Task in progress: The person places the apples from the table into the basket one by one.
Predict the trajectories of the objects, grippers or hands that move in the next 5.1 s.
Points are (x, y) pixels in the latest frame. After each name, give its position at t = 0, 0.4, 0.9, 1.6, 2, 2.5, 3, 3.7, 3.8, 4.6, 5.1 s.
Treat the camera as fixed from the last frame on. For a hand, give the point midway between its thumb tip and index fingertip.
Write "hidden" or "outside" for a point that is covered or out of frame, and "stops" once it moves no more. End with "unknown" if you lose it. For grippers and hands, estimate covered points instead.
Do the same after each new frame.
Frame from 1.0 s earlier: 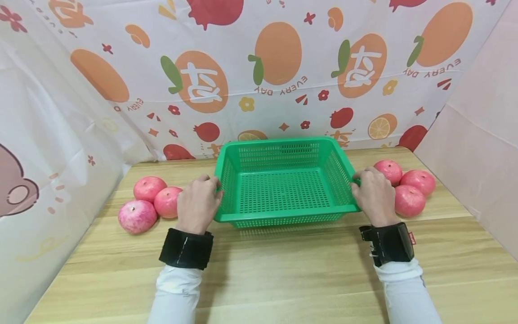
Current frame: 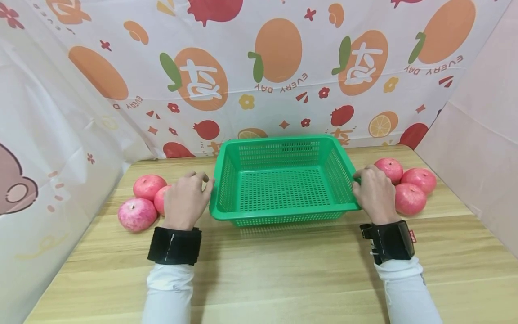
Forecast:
red apple: (167, 201) (167, 201) (167, 201) (175, 200) (181, 202) (184, 201) (187, 196) (190, 187) (190, 182) (211, 152) (226, 146)
left hand: (194, 181) (180, 179) (173, 187) (172, 198) (180, 199) (181, 201) (182, 194) (184, 183) (183, 178) (204, 153) (220, 146)

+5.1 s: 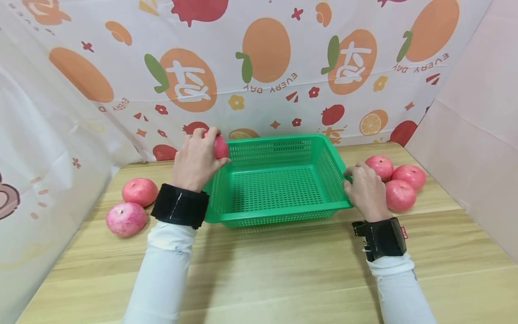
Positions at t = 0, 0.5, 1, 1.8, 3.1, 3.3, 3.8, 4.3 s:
red apple: (215, 148) (228, 147) (237, 149) (242, 160) (239, 167) (240, 168) (241, 172) (243, 173)
left hand: (210, 148) (222, 146) (232, 146) (237, 156) (233, 167) (233, 167) (232, 164) (235, 170)

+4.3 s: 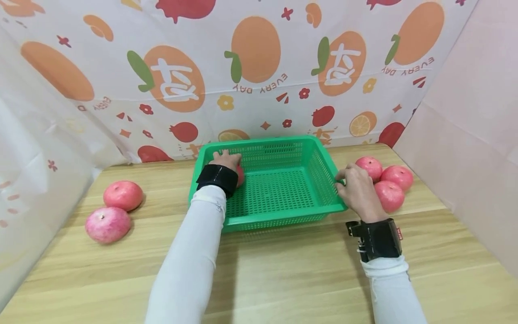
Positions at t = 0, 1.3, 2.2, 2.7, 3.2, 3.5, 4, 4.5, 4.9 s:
left hand: (225, 172) (228, 160) (203, 146) (178, 139) (162, 151) (154, 159) (149, 177) (147, 182) (133, 187)

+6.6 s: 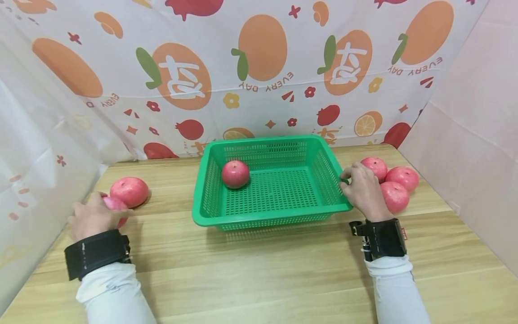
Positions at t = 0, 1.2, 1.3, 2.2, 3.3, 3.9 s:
mottled pink apple: hidden (126, 185) (131, 178) (181, 146) (222, 141) (242, 141)

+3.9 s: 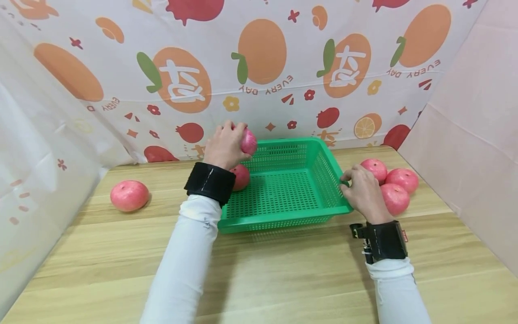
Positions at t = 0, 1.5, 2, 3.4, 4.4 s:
mottled pink apple: (243, 143) (263, 161) (263, 167) (264, 174) (263, 172)
left hand: (235, 142) (254, 159) (253, 164) (254, 170) (249, 155)

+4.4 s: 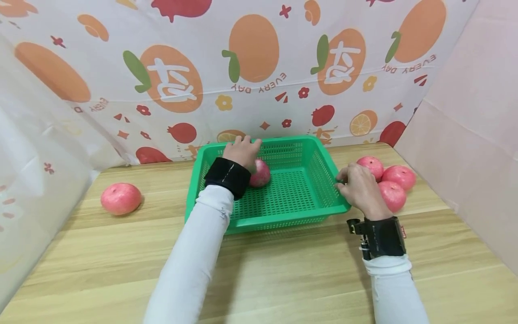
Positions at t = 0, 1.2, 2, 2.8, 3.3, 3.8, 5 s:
left hand: (243, 155) (212, 146) (197, 152) (184, 156) (176, 159) (166, 162) (139, 175)

